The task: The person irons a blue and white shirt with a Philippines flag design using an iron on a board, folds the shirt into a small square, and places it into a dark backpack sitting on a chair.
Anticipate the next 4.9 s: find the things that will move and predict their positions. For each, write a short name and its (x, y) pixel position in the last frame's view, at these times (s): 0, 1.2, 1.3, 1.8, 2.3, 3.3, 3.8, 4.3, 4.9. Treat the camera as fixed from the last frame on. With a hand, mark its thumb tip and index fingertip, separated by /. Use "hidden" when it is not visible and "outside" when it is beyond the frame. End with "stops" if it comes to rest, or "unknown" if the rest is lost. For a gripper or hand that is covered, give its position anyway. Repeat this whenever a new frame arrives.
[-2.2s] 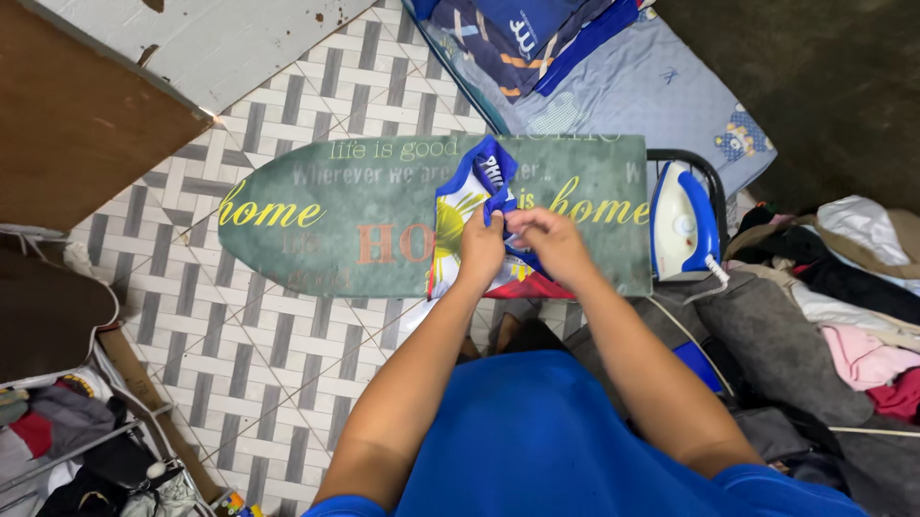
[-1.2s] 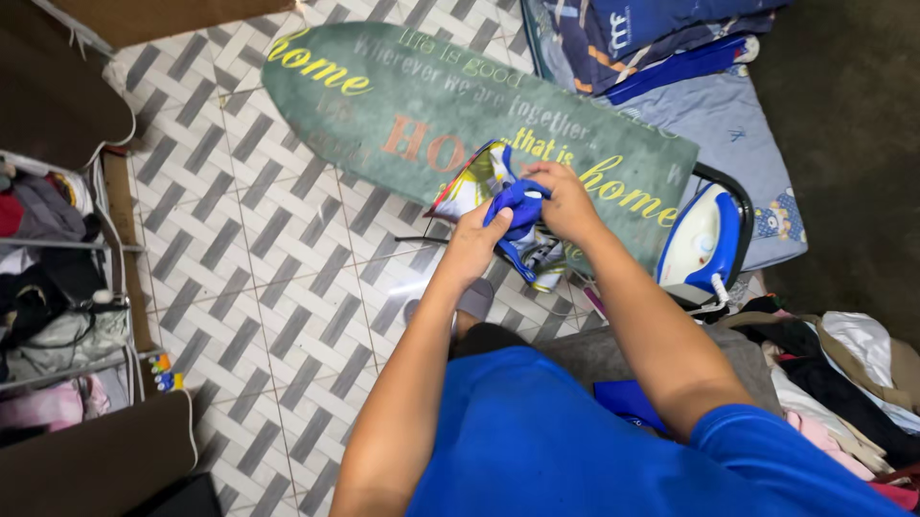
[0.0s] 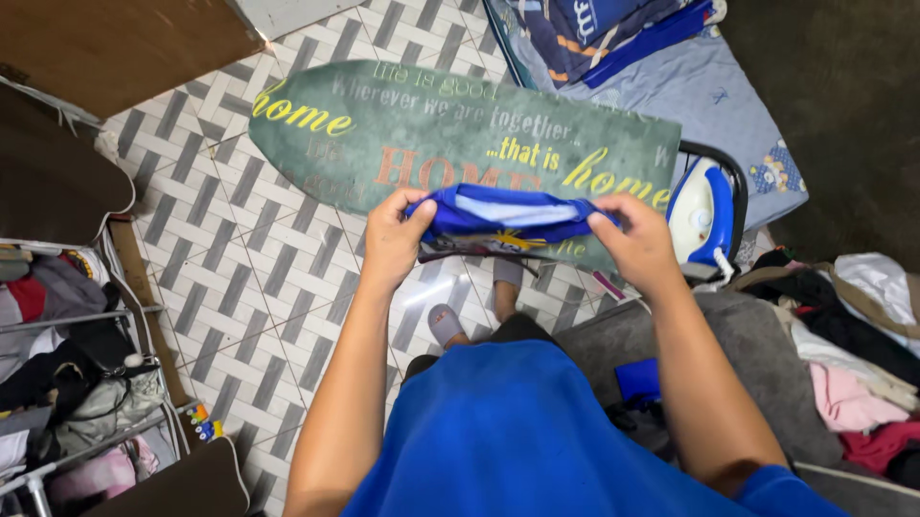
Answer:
blue and white Philippines jersey: (506, 225) (522, 208) (527, 204) (524, 202) (532, 185) (534, 173) (534, 176) (528, 181) (519, 200)
left hand: (432, 205)/(434, 202) (484, 79)/(485, 81) (480, 86)/(467, 76) (438, 222)/(434, 228) (438, 215)/(426, 222) (423, 227)/(410, 234) (425, 228)/(416, 232) (411, 208)/(399, 211) (447, 199)/(439, 202)
right hand: (593, 220)/(594, 211) (615, 100)/(624, 93) (620, 125)/(634, 115) (586, 243)/(592, 249) (588, 248)/(601, 252) (616, 218)/(624, 230) (617, 212)/(631, 221) (598, 235)/(612, 250) (606, 208)/(612, 219)

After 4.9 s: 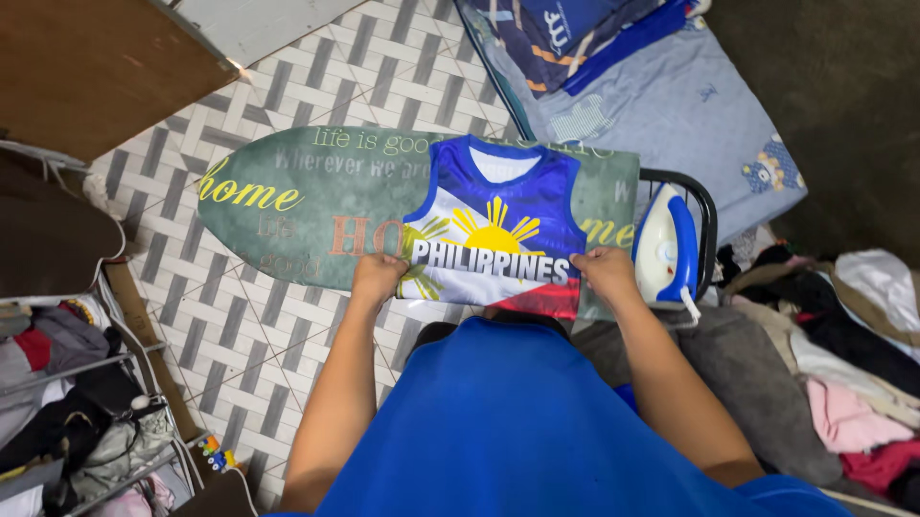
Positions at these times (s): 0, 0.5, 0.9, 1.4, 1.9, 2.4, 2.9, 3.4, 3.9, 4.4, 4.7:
blue and white clothes iron: (667, 247) (667, 247) (667, 247) (667, 247) (674, 219) (692, 246) (568, 280) (575, 207) (563, 229) (561, 253) (604, 287)
left hand: (406, 266)/(399, 269) (425, 196)/(411, 170) (440, 154)/(434, 128) (443, 156)/(423, 125) (569, 202)/(569, 151) (578, 260)/(590, 224) (477, 259)/(458, 225) (475, 260)/(458, 223) (475, 264)/(460, 228) stops
right hand: (573, 257)/(581, 267) (565, 199)/(583, 160) (550, 180)/(575, 145) (566, 171)/(590, 147) (655, 205)/(670, 188) (697, 245)/(726, 212) (563, 286)/(573, 237) (561, 200)/(586, 155) (549, 223)/(575, 170) (547, 245)/(569, 184) (603, 297)/(594, 242)

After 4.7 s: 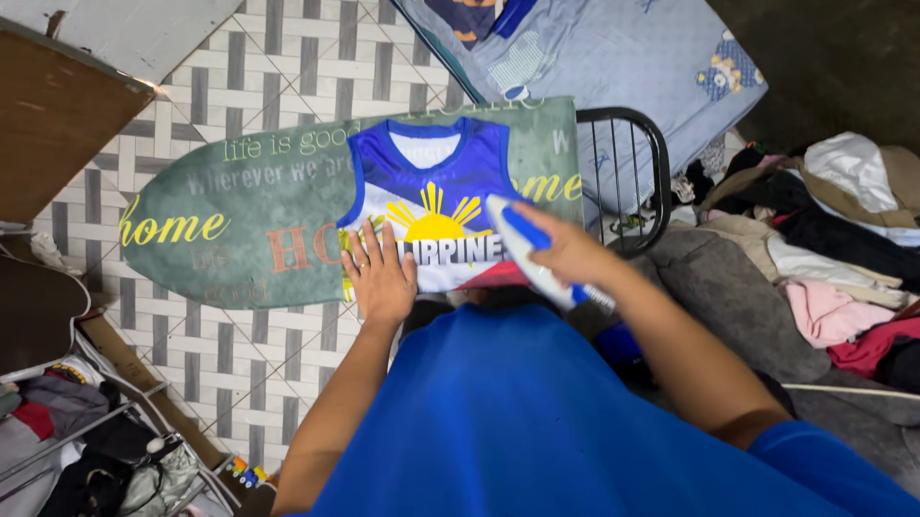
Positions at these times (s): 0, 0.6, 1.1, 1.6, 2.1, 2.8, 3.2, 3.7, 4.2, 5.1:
blue and white clothes iron: (533, 248) (605, 244) (547, 266) (538, 266) (526, 246) (538, 246) (503, 248) (484, 183) (486, 201) (528, 269)
left hand: (410, 257)/(384, 224) (522, 268)/(540, 256) (393, 246)/(368, 214) (336, 248)/(326, 228) (397, 240)/(393, 215) (428, 247)/(412, 208) (419, 252)/(390, 215) (420, 254)/(386, 213) (425, 256)/(388, 212) (428, 261)/(389, 215)
right hand: (532, 261)/(514, 204) (592, 254)/(604, 194) (545, 281)/(538, 220) (534, 276)/(528, 224) (518, 251)/(528, 195) (530, 245)/(541, 198) (499, 252)/(506, 203) (477, 179)/(491, 138) (478, 195)/(493, 154) (525, 278)/(506, 227)

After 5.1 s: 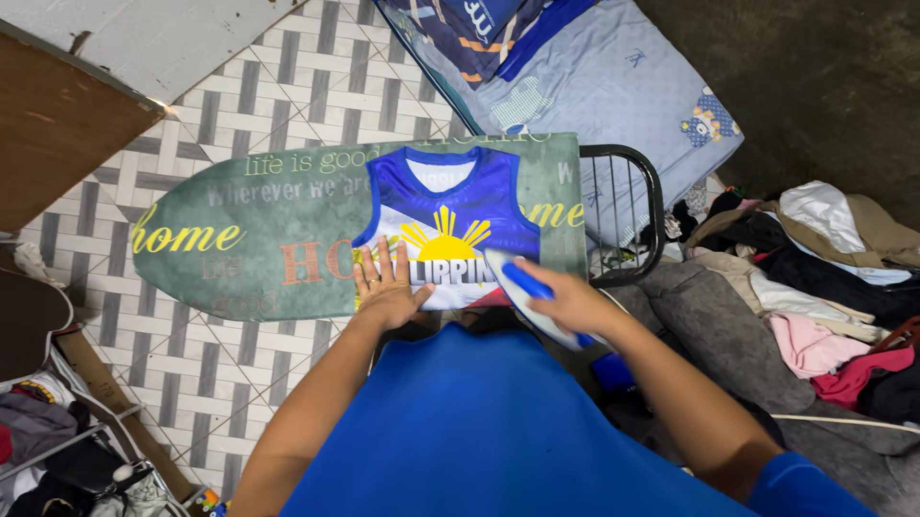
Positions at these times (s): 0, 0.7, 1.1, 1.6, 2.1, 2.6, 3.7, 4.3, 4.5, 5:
blue and white clothes iron: (535, 297) (588, 277) (486, 270) (433, 261) (410, 236) (397, 212) (399, 188) (388, 209) (404, 239) (430, 263)
left hand: (433, 286)/(398, 240) (433, 284)/(397, 238) (431, 288)/(396, 243) (368, 272)/(349, 234) (358, 272)/(341, 230) (356, 272)/(340, 229) (358, 275)/(342, 231) (357, 273)/(342, 230) (358, 270)/(342, 228) (354, 290)/(298, 253)
right hand: (531, 307)/(513, 257) (582, 288)/(573, 239) (470, 265)/(469, 222) (417, 261)/(409, 220) (396, 231)/(399, 192) (382, 209)/(386, 169) (382, 180)/(391, 144) (373, 206)/(379, 166) (387, 237)/(387, 197) (426, 276)/(396, 244)

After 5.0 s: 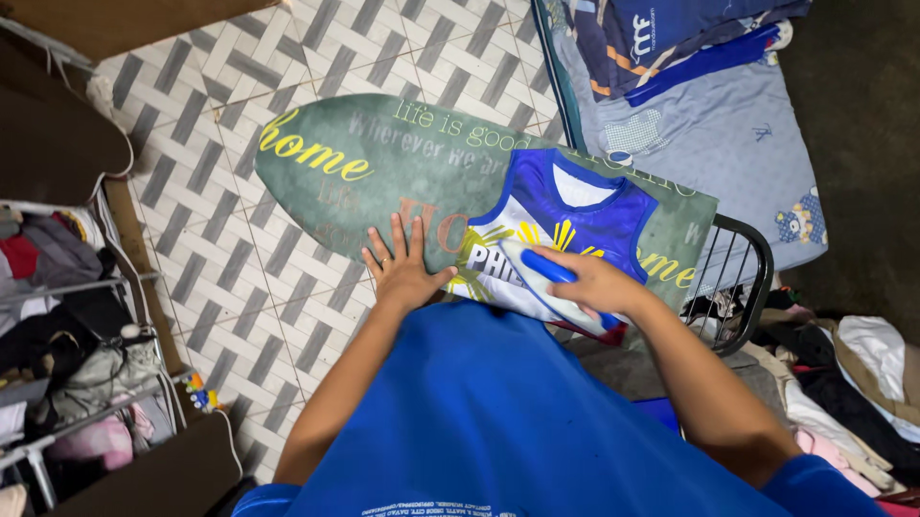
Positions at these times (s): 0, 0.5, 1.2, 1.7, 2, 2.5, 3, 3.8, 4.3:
blue and white clothes iron: (558, 281) (541, 275) (534, 305) (552, 323) (658, 336) (658, 322) (700, 336) (681, 325) (644, 272)
left hand: (457, 273)/(414, 216) (461, 292)/(423, 221) (438, 261)/(424, 223) (441, 255)/(422, 221) (497, 258)/(490, 225) (555, 273)/(551, 233) (564, 276)/(558, 234) (548, 269)/(540, 229) (541, 272)/(534, 231)
right hand: (550, 292)/(527, 248) (536, 283)/(510, 243) (535, 319)/(501, 278) (552, 342)/(521, 299) (650, 340)/(648, 293) (653, 320)/(666, 278) (685, 341)/(694, 295) (676, 324)/(691, 281) (644, 264)/(664, 233)

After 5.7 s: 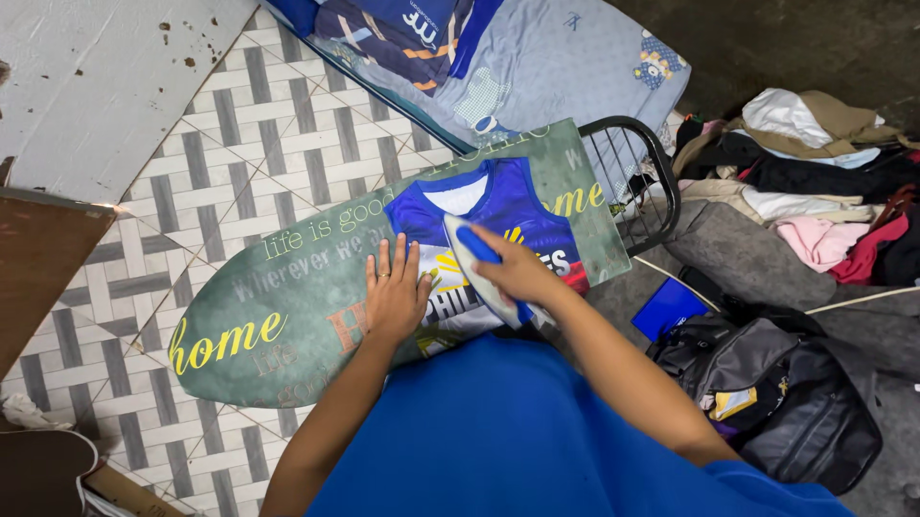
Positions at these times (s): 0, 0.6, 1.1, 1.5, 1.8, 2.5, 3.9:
blue and white clothes iron: (486, 267) (528, 212) (537, 192) (586, 272) (604, 248) (664, 221) (662, 204)
left hand: (428, 277)/(413, 243) (501, 289)/(490, 243) (488, 277)/(488, 243) (489, 275)/(487, 239) (486, 280)/(485, 242) (596, 256)/(577, 216) (438, 230)/(399, 209)
right hand: (477, 270)/(473, 229) (522, 202)/(536, 170) (531, 187)/(542, 153) (583, 268)/(590, 231) (603, 239)/(609, 203) (664, 208)/(664, 177) (543, 181)/(549, 145)

